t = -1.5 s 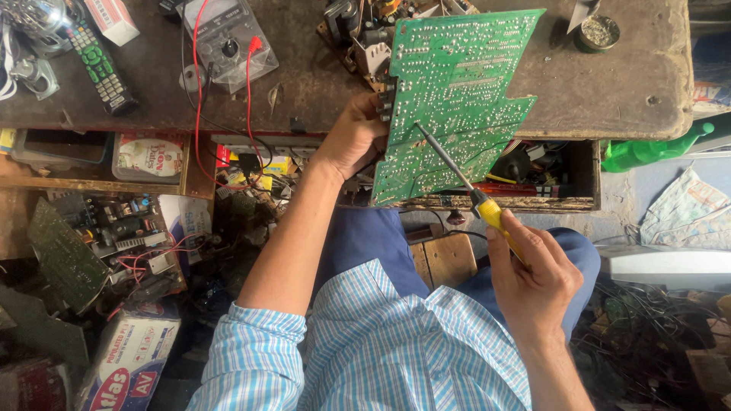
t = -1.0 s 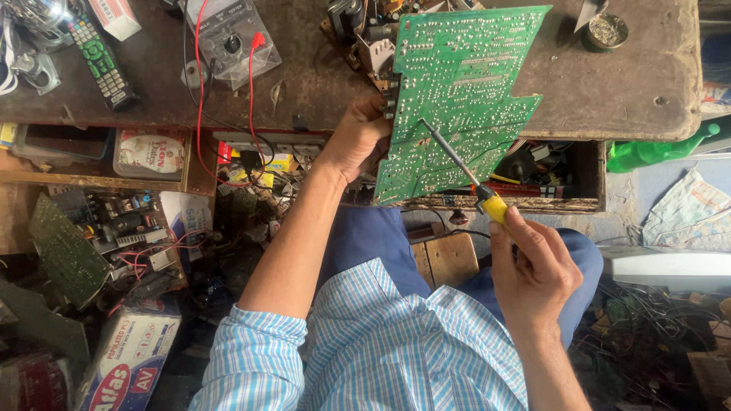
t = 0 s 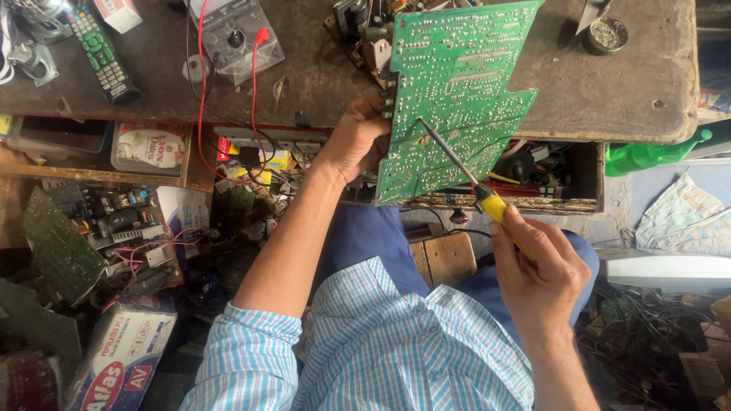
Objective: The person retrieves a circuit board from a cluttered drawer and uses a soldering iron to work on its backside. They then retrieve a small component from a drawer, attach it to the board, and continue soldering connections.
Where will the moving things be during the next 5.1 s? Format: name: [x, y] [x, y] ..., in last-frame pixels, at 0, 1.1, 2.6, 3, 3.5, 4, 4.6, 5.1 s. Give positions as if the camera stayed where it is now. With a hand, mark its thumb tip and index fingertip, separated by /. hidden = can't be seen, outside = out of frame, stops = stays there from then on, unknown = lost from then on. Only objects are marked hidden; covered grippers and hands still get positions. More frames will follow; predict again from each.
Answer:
green circuit board: [452, 100] [449, 102] [456, 104] [460, 103] [474, 105] [469, 103] [422, 104] [425, 104]
yellow-handled soldering iron: [481, 192] [481, 189] [488, 200] [488, 203] [497, 212] [495, 205] [534, 205] [602, 219]
left hand: [400, 126]/[412, 106] [401, 124]/[409, 109] [404, 135]/[417, 111] [405, 140]/[419, 120] [424, 135]/[436, 118] [412, 131]/[431, 108] [344, 105]/[353, 103] [532, 129]/[528, 132]
right hand: [499, 223]/[508, 207] [498, 222]/[507, 205] [504, 233]/[518, 215] [504, 234]/[516, 218] [507, 244]/[523, 230] [509, 238]/[524, 223] [542, 240]/[561, 225] [598, 257]/[612, 245]

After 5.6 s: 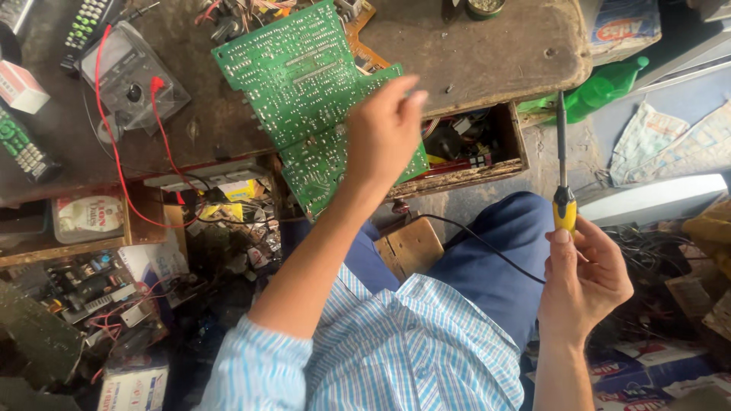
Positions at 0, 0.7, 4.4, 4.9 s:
yellow-handled soldering iron: [563, 194] [547, 165] hidden hidden
left hand: [420, 93]/[414, 80] [271, 150]/[278, 148] unknown
right hand: [562, 228]/[573, 217] [548, 202]/[555, 193] [371, 132]/[378, 129] [426, 186]/[432, 179]

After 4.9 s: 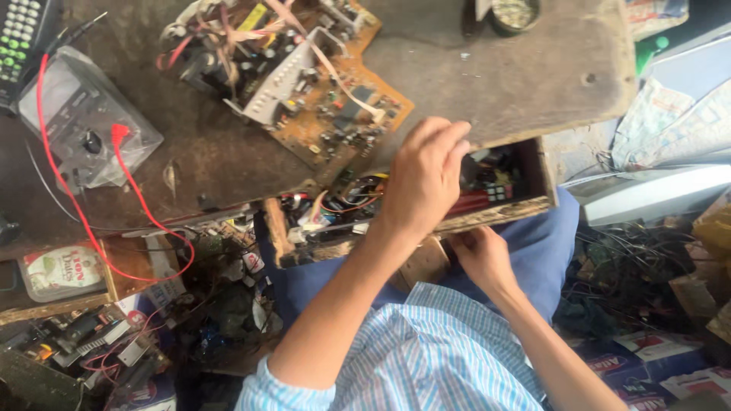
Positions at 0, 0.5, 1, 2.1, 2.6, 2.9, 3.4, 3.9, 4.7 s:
small electronic component: [469, 135] [452, 181] [435, 223] [453, 153] [420, 187] [407, 190] [364, 204] hidden hidden
wooden drawer full of tools and parts: [394, 203] [394, 203] [394, 203] [394, 203] [394, 203] [413, 203] [411, 227] [416, 224] [416, 224]
red-handled screwdriver: [468, 202] [468, 202] [468, 202] [468, 202] [468, 202] [468, 202] [468, 202] [468, 202] [431, 238]
left hand: [463, 144]/[464, 123] [469, 133]/[467, 135] [425, 262]/[427, 270] [407, 190]/[402, 170] [382, 195]/[379, 186] [374, 207]/[372, 197] [345, 234]/[345, 223] [282, 233]/[284, 232] [271, 226]/[278, 222]
right hand: [443, 227]/[449, 216] [519, 241]/[521, 221] [433, 260]/[421, 250] [437, 160]/[427, 171] [438, 162]/[415, 189] [404, 239]/[413, 223] [396, 318]/[405, 296] outside [427, 232]/[434, 228]

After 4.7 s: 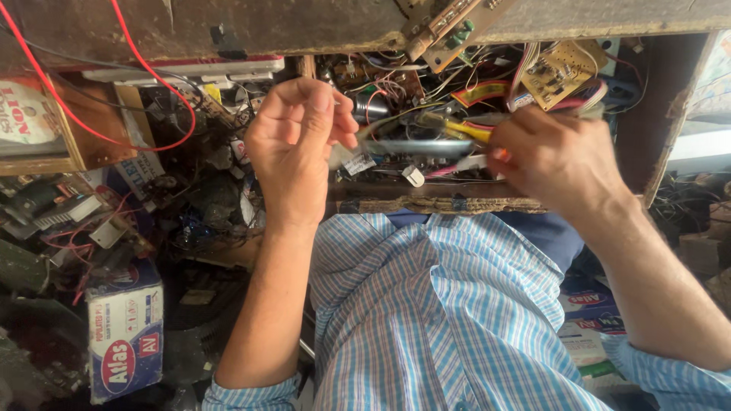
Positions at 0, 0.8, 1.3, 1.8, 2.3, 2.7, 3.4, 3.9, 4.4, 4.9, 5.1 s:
small electronic component: hidden hidden hidden hidden [569, 144] [558, 117] [532, 111] [519, 127] [525, 158] [493, 134] [494, 138]
red-handled screwdriver: [498, 151] [565, 119] stops
thin flat metal blade: hidden hidden hidden [604, 120] [600, 169] [596, 137] [581, 118] [509, 174] [533, 166] [583, 225] [569, 160]
left hand: [326, 96]/[332, 92] [332, 102]/[341, 96] [291, 128]/[296, 119] [389, 135]/[397, 124] [561, 149]/[566, 146] [553, 115]/[555, 115] [525, 109]/[532, 99] [497, 132]/[508, 121] [507, 159]/[524, 153] [486, 143]/[501, 141] [481, 139]/[491, 130]
right hand: [494, 143]/[505, 140] [436, 180]/[435, 168] [395, 170]/[400, 169] [662, 99]/[643, 99] [570, 152]/[550, 162] [567, 122]/[553, 129] [547, 118]/[543, 121] [547, 167]/[552, 137] [540, 174]/[556, 163] [585, 206]/[601, 212] [569, 175]/[577, 157]

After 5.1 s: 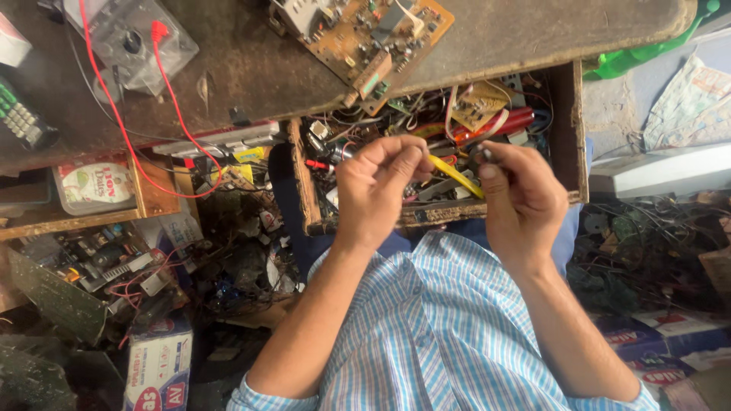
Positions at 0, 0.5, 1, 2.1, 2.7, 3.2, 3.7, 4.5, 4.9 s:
small electronic component: [425, 148] [441, 159] [442, 163] [442, 162] [442, 161] [418, 147] [421, 148] [418, 135] [399, 124]
thin flat metal blade: [484, 155] [455, 159] [451, 162] [450, 163] [449, 163] [435, 171] [428, 185] [417, 174] [412, 169]
left hand: [413, 150]/[422, 144] [425, 157]/[433, 151] [429, 163]/[436, 155] [431, 159]/[436, 152] [433, 161]/[438, 154] [404, 145]/[410, 136] [410, 144]/[411, 133] [407, 134]/[406, 124] [390, 123]/[386, 115]
right hand: [489, 168]/[489, 151] [459, 170]/[467, 150] [451, 171]/[456, 159] [449, 174]/[453, 158] [449, 172]/[454, 162] [447, 177]/[450, 160] [431, 159]/[427, 144] [427, 140]/[421, 136] [411, 128]/[408, 123]

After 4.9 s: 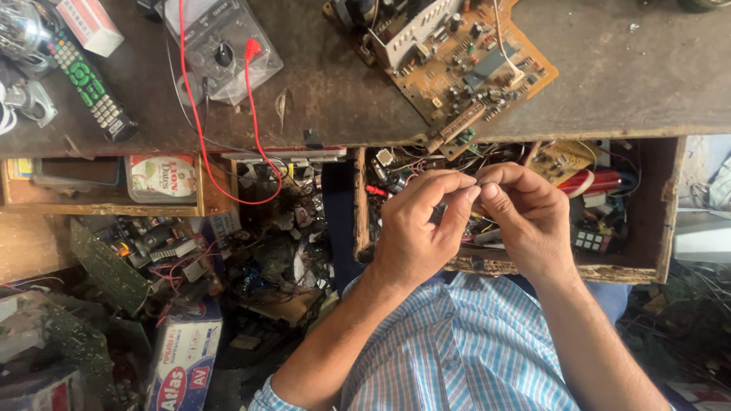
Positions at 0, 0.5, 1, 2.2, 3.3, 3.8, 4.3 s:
brown circuit board with heat sink and green underside: [451, 59] [451, 59] [451, 59] [451, 59] [451, 59] [446, 32] outside
small electronic component: [477, 185] [409, 68] [407, 66] [412, 65] hidden hidden hidden
thin flat metal blade: [485, 236] [492, 235] [483, 239] [483, 237] [488, 235] [519, 245] [519, 245]
left hand: [473, 189]/[470, 180] [406, 74]/[403, 67] [405, 68]/[400, 63] [408, 68]/[406, 60] [364, 152]/[345, 131] [353, 192]/[335, 171] [365, 160]/[338, 130]
right hand: [487, 187]/[482, 180] [513, 228]/[514, 222] [500, 238]/[499, 226] [499, 236]/[499, 225] [491, 212]/[501, 200] [413, 153]/[405, 88] [447, 125]/[460, 4]

